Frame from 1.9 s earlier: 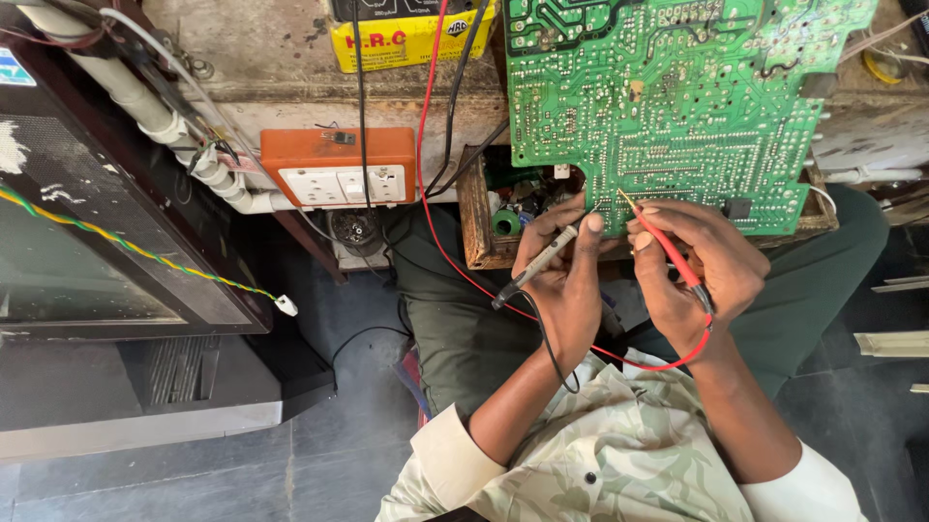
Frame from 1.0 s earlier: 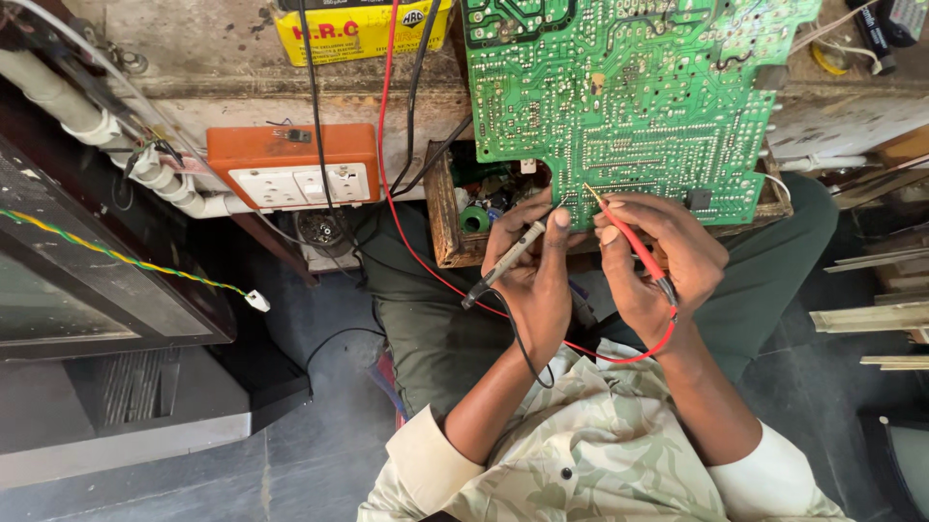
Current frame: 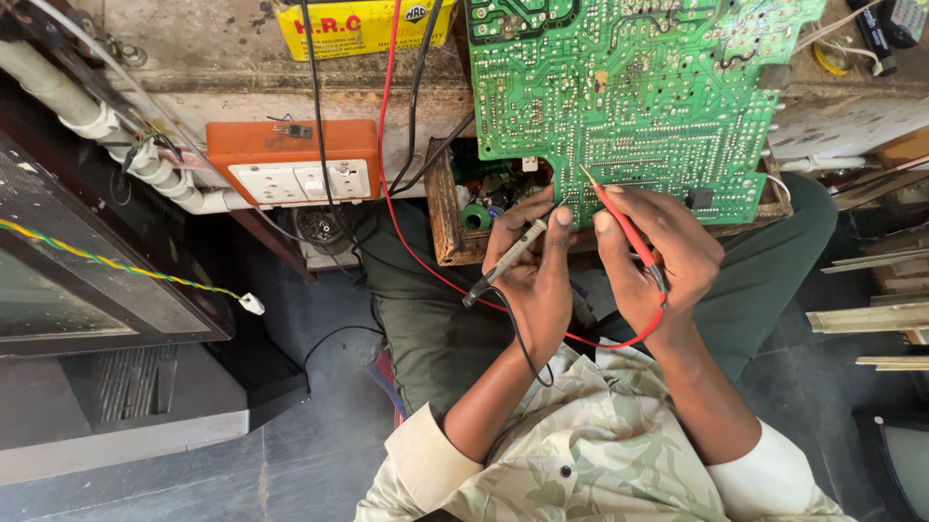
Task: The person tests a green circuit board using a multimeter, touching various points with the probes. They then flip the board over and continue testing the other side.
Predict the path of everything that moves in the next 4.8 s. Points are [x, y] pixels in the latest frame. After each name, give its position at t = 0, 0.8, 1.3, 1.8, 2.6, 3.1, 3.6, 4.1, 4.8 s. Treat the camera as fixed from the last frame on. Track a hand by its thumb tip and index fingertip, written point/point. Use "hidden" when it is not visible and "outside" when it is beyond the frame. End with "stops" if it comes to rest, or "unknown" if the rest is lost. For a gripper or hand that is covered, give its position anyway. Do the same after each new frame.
right hand: [606, 214]/[614, 187] [603, 210]/[608, 182] [602, 212]/[610, 185] [613, 220]/[619, 194] [598, 220]/[602, 197] [597, 222]/[600, 199] [594, 225]/[597, 202] stops

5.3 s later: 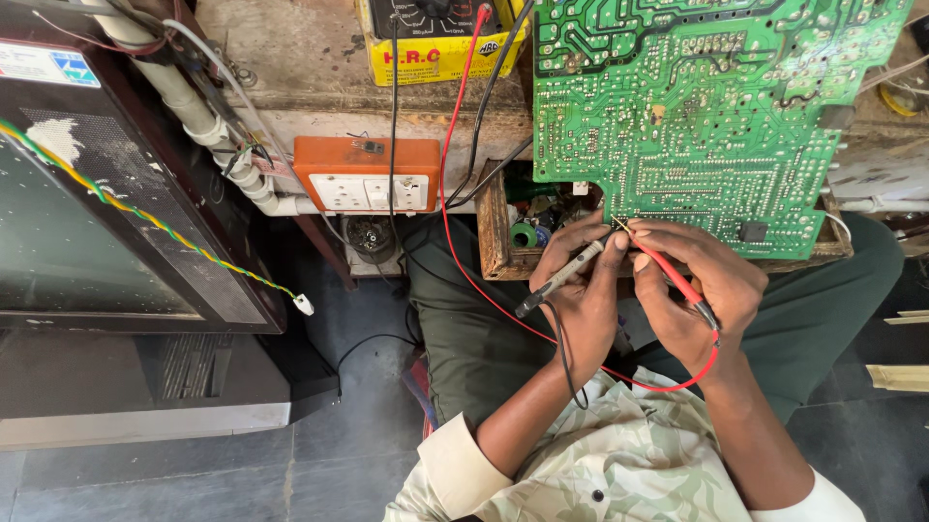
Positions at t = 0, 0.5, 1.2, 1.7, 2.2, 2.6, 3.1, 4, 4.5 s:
green circuit board: [690, 100] [690, 100] [697, 103] [709, 104] [714, 103] [726, 102] [720, 105] [697, 107] [814, 117]
red multimeter probe: [671, 271] [696, 267] [705, 272] [709, 275] [712, 277] [713, 280] [710, 282] [706, 283] [825, 294]
grey multimeter probe with black lead: [566, 273] [543, 280] [526, 275] [527, 277] [530, 278] [532, 278] [533, 279] [528, 268] [581, 277]
left hand: [619, 239]/[609, 228] [596, 243]/[587, 236] [573, 249]/[570, 246] [575, 247]/[571, 244] [578, 247]/[574, 243] [578, 248]/[571, 244] [584, 248]/[572, 246] [573, 237]/[577, 236] [643, 260]/[647, 260]
right hand: [643, 248]/[644, 229] [668, 248]/[670, 228] [675, 252]/[681, 230] [678, 254]/[682, 234] [680, 251]/[685, 231] [683, 258]/[687, 235] [681, 258]/[685, 235] [674, 255]/[680, 235] [805, 264]/[823, 239]

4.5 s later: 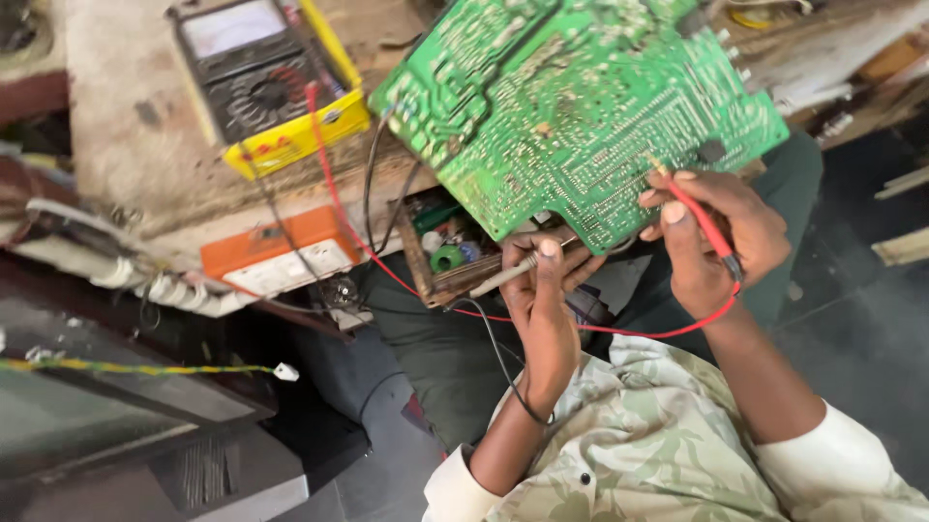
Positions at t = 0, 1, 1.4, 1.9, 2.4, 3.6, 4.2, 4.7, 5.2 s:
green circuit board: [572, 104] [595, 121] [600, 116] [604, 110] [604, 114] stops
red multimeter probe: [703, 220] [751, 205] [748, 201] [747, 202] [749, 205] [749, 208] [752, 210] [755, 211] [757, 216]
grey multimeter probe with black lead: [501, 277] [544, 253] [551, 255] [555, 254] [556, 260] stops
left hand: [546, 243]/[554, 240] [607, 233]/[601, 218] [613, 236]/[608, 218] [616, 237]/[612, 220] [616, 237]/[611, 221] [614, 239]/[590, 229] stops
right hand: [676, 200]/[683, 172] [727, 188]/[741, 164] [718, 184]/[732, 160] [719, 186]/[729, 167] [718, 187]/[730, 166] [720, 187]/[727, 164] stops

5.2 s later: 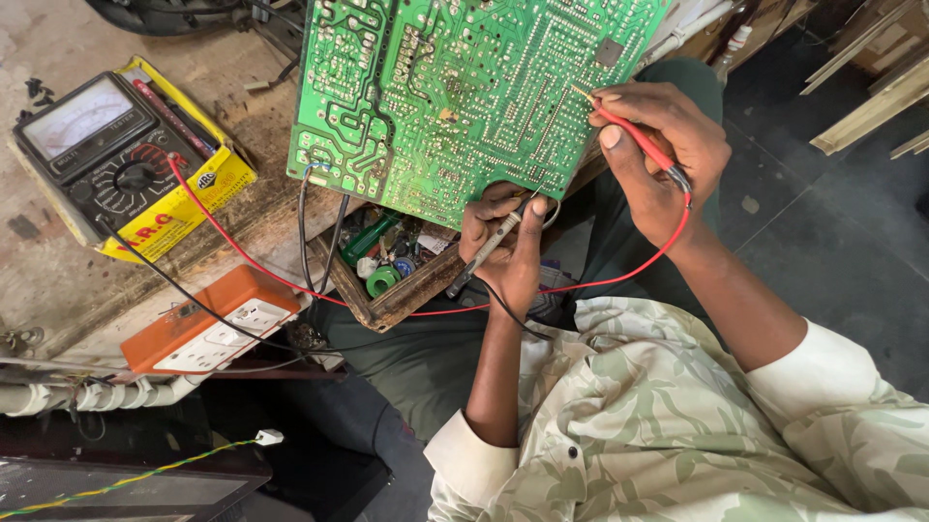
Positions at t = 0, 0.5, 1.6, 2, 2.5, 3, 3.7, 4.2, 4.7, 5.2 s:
red multimeter probe: [644, 144] [644, 144] [647, 141] [642, 160] [646, 168] [646, 169] [649, 171] [647, 173] [647, 173] [634, 165]
left hand: [538, 204]/[512, 207] [538, 205]/[512, 204] [534, 197]/[510, 193] [528, 196]/[506, 194] [526, 197]/[505, 193] [528, 196]/[506, 192] [531, 198]/[508, 193] [533, 199]/[512, 194] [534, 194]/[513, 193] [525, 188]/[506, 187]
right hand: [607, 128]/[608, 101] [609, 129]/[609, 102] [610, 125]/[612, 103] [599, 147]/[602, 131] [603, 162]/[594, 155] [599, 170]/[592, 164] [601, 175]/[593, 171] [602, 172]/[591, 173] [600, 172]/[591, 171] [578, 167]/[575, 161]

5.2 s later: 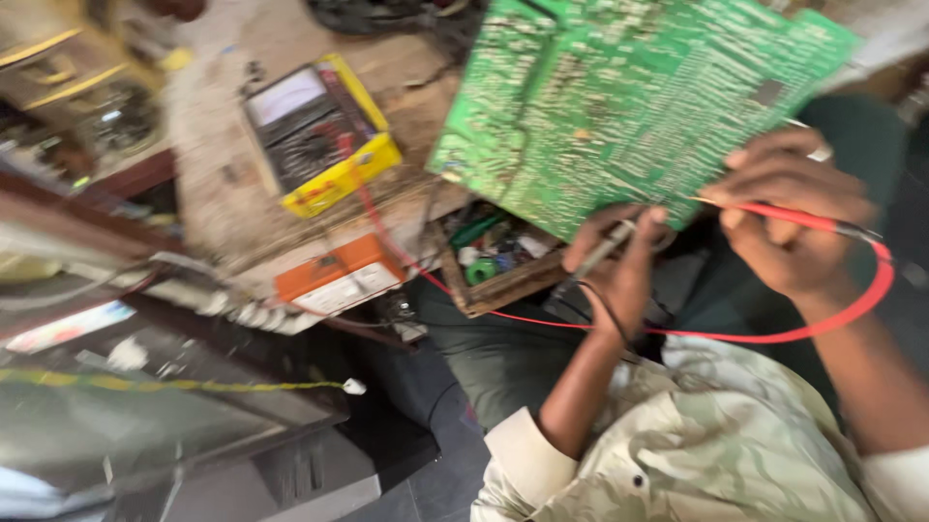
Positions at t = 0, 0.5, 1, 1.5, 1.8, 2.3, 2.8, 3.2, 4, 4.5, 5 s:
green circuit board: [627, 101] [627, 109] [624, 106] [624, 125] [625, 120] [625, 122] [623, 119] [621, 120] [624, 118] [618, 119] [603, 119]
red multimeter probe: [791, 216] [788, 210] [789, 208] [791, 221] [799, 224] [797, 225] [796, 223] [795, 222] [801, 222] [801, 225] [793, 258]
grey multimeter probe with black lead: [598, 255] [603, 246] [602, 245] [606, 256] [599, 264] [608, 270] [605, 271] [606, 271] [609, 270] [602, 270] [567, 282]
left hand: [655, 216]/[633, 210] [656, 210]/[640, 204] [656, 209]/[639, 202] [662, 221]/[642, 214] [658, 227]/[638, 224] [674, 239]/[655, 230] [669, 237]/[648, 228] [671, 238]/[652, 229] [672, 239]/[651, 229] [670, 242]/[650, 233] [644, 263]/[622, 254]
right hand: [723, 205]/[720, 199] [725, 196]/[722, 191] [723, 198]/[721, 195] [721, 212]/[718, 204] [732, 212]/[725, 203] [730, 218]/[724, 205] [726, 218]/[723, 203] [725, 219]/[722, 204] [733, 216]/[727, 204] [734, 216]/[728, 204] [717, 235]/[714, 225]

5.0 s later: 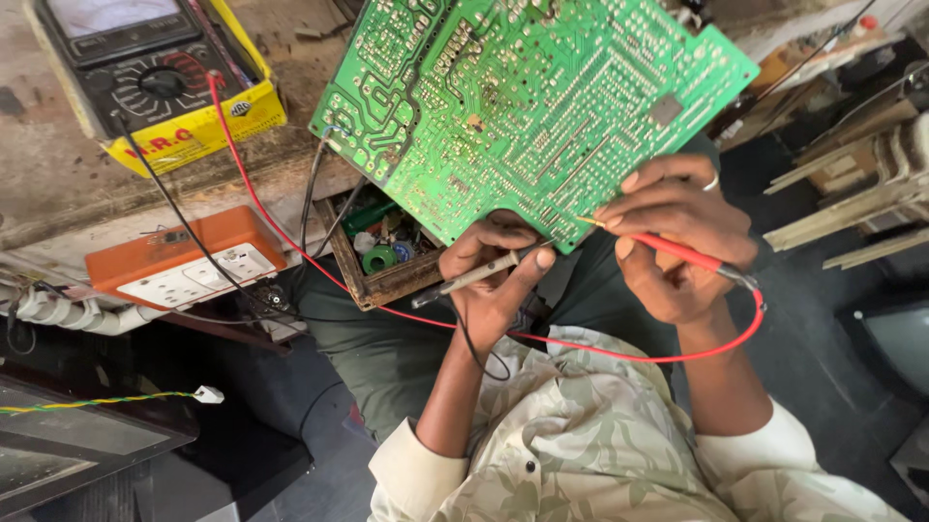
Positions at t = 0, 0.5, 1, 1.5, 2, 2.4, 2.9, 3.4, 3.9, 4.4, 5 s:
green circuit board: [515, 109] [464, 93] [479, 91] [485, 95] [485, 96] [483, 101] [487, 101] [489, 103] [487, 103] [490, 100] [491, 84]
red multimeter probe: [676, 251] [617, 246] [626, 244] [626, 245] [625, 242] [622, 244] [623, 244] [620, 240] [607, 239] [601, 242] [597, 239]
grey multimeter probe with black lead: [473, 276] [426, 251] [441, 292] [452, 308] [460, 301] [472, 298] [474, 282] [472, 279] stops
left hand: [546, 256]/[526, 247] [488, 233]/[469, 230] [477, 240]/[462, 240] [477, 261]/[462, 250] [481, 261]/[480, 231] [505, 262]/[491, 238] [511, 237]/[493, 218] [508, 231]/[492, 218] stops
right hand: [616, 229]/[613, 220] [561, 236]/[560, 219] [572, 237]/[573, 218] [575, 236]/[575, 221] [574, 236]/[572, 220] [570, 238]/[569, 222] [570, 238]/[571, 220] [569, 232]/[570, 220] [558, 229]/[560, 215] [556, 230]/[554, 219] [550, 220]/[549, 213]

